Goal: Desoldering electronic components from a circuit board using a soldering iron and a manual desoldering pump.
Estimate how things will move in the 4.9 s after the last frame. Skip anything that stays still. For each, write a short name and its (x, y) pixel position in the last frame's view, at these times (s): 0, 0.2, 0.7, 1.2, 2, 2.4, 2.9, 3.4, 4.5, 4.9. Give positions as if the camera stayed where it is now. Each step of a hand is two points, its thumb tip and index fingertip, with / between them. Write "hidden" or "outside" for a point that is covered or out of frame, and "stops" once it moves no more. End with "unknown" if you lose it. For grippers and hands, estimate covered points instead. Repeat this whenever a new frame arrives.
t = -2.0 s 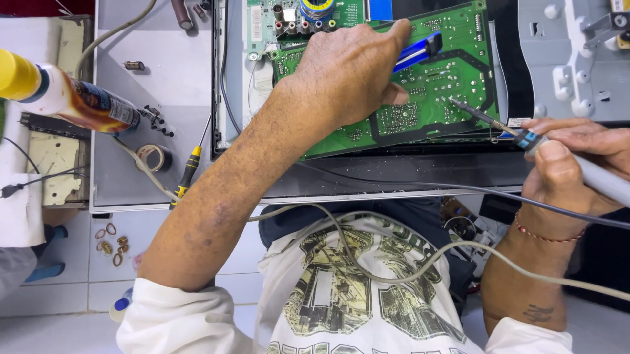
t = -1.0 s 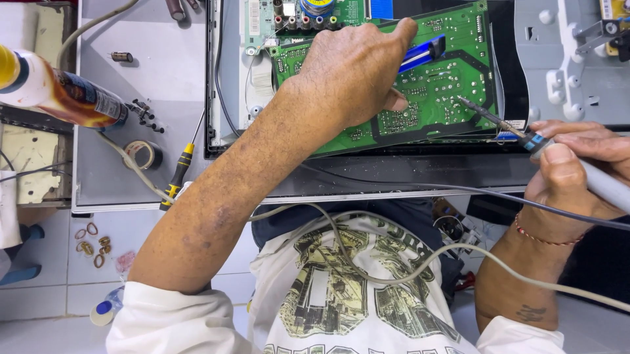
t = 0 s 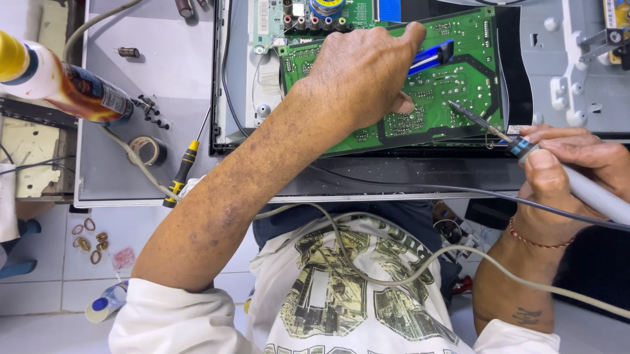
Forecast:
blue and silver desoldering pump: (414, 64) (414, 64) (413, 64) (413, 65) (411, 65) (413, 64) (411, 65) (411, 65) (425, 61) (428, 59)
right hand: (538, 148)/(552, 154) (538, 147)/(556, 156) (543, 154)/(554, 150) (529, 140)/(545, 155) (542, 159)/(539, 150) (545, 146)/(568, 157) (542, 161)/(530, 151) (541, 164)/(524, 153) (541, 147)/(558, 157) (533, 148)/(553, 150)

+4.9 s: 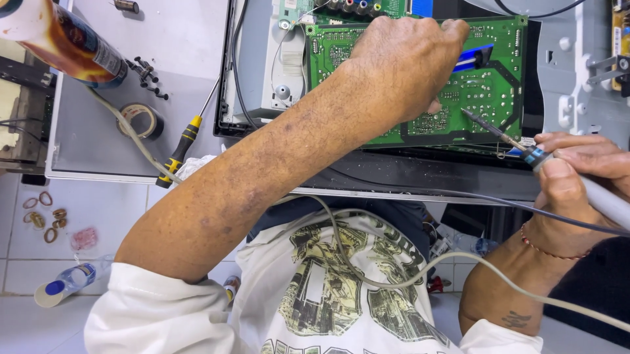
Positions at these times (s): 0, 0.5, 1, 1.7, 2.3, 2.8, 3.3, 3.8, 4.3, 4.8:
grey soldering iron: (558, 173) (570, 170) (579, 166) (589, 131) (584, 151) (592, 146) (586, 149) (577, 161) (577, 159) (575, 148)
right hand: (548, 162)/(569, 166) (564, 158)/(582, 161) (569, 150)/(587, 156) (587, 119)/(586, 114) (578, 141)/(594, 137) (580, 133)/(598, 139) (575, 137)/(593, 138) (570, 143)/(586, 144) (566, 135)/(590, 152) (565, 137)/(585, 140)

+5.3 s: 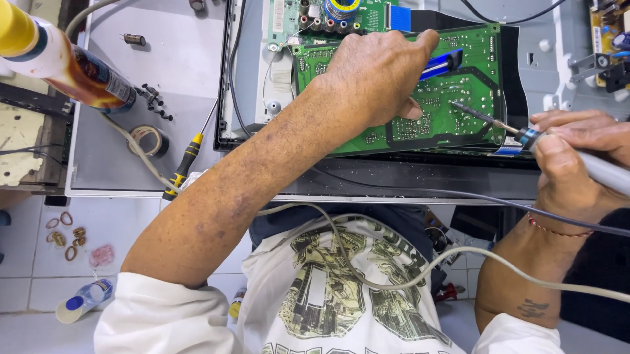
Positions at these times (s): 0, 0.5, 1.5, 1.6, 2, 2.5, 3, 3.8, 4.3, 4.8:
grey soldering iron: (553, 150) (551, 154) (539, 178) (540, 177) (553, 172) (547, 168) (551, 172) (546, 168) stops
left hand: (415, 118)/(419, 52) (415, 116)/(419, 51) (414, 114)/(420, 49) (414, 116)/(419, 47) (415, 117)/(416, 54) (416, 115)/(418, 51) (414, 114)/(419, 51) (417, 114)/(422, 37) stops
right hand: (543, 136)/(562, 142) (541, 142)/(561, 145) (511, 152)/(527, 154) (518, 163)/(525, 154) (538, 146)/(544, 154) (526, 153)/(526, 155) (533, 163)/(537, 164) (532, 165)/(531, 155) (529, 166)/(530, 157) (538, 164)/(534, 156)

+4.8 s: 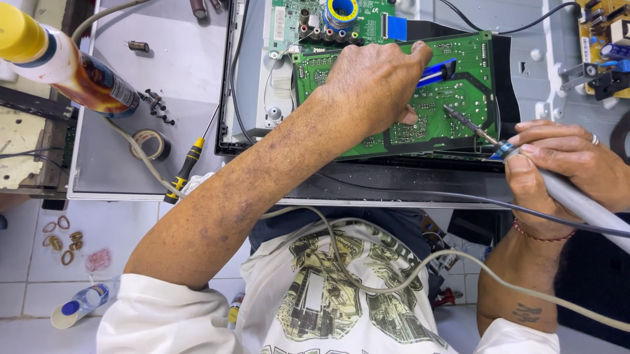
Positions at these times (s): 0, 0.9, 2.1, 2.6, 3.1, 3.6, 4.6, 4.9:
grey soldering iron: (538, 175) (546, 177) (536, 158) (545, 138) (547, 125) (549, 136) (535, 188) (536, 188)
right hand: (530, 170)/(526, 162) (534, 151)/(551, 167) (525, 140)/(542, 155) (545, 125)/(554, 137) (555, 101)/(558, 136) (549, 115)/(560, 134) (490, 165)/(515, 159) (492, 165)/(515, 161)

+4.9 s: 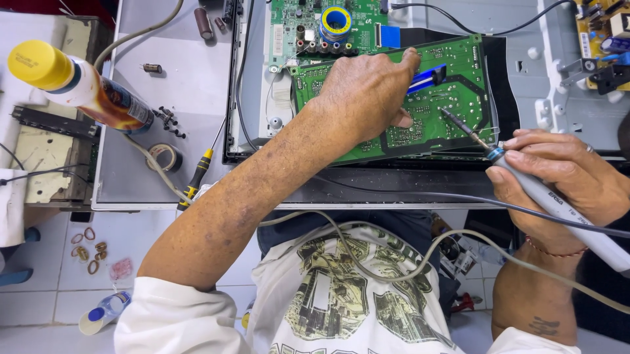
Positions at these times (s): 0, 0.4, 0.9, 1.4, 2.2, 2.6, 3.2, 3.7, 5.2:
blue and silver desoldering pump: (413, 84) (412, 83) (438, 2) outside (422, 20) (437, 31) (449, 34) (443, 30) (444, 33)
left hand: (408, 125)/(410, 55) (409, 127)/(404, 67) (480, 7)/(446, 17) outside/(464, 5) outside/(460, 2) outside (484, 30)/outside (473, 30)/outside (480, 39)/outside
right hand: (486, 164)/(508, 159) (484, 160)/(510, 159) (488, 161)/(509, 157) (491, 157)/(509, 155) (488, 158)/(507, 156) (493, 170)/(505, 164) (501, 176)/(498, 151) (506, 179)/(518, 154) (501, 161)/(515, 144)

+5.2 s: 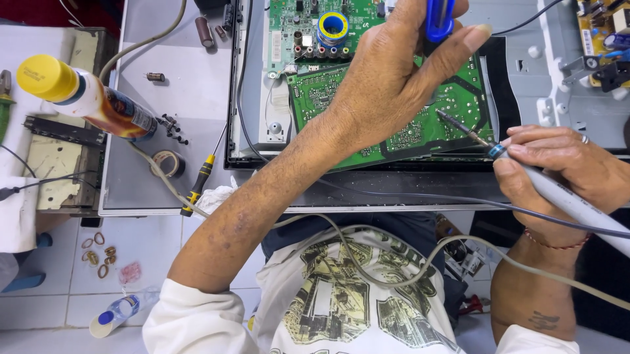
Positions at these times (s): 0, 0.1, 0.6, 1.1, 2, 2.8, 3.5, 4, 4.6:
grey soldering iron: (533, 176) (534, 166) (547, 126) (546, 106) (564, 160) (556, 165) (557, 175) (556, 188) (548, 198)
blue and silver desoldering pump: (437, 38) (438, 40) (412, 61) (403, 67) (404, 70) stops
left hand: (473, 44)/(462, 4) (477, 46)/(461, 14) (426, 101)/(408, 62) (413, 123)/(387, 86) stops
right hand: (503, 162)/(517, 145) (509, 157)/(519, 144) (524, 114)/(536, 109) (517, 94)/(530, 91) (551, 144)/(558, 142) (539, 148)/(554, 151) (526, 155)/(547, 157) (527, 168)/(545, 161) (516, 171)/(531, 177)

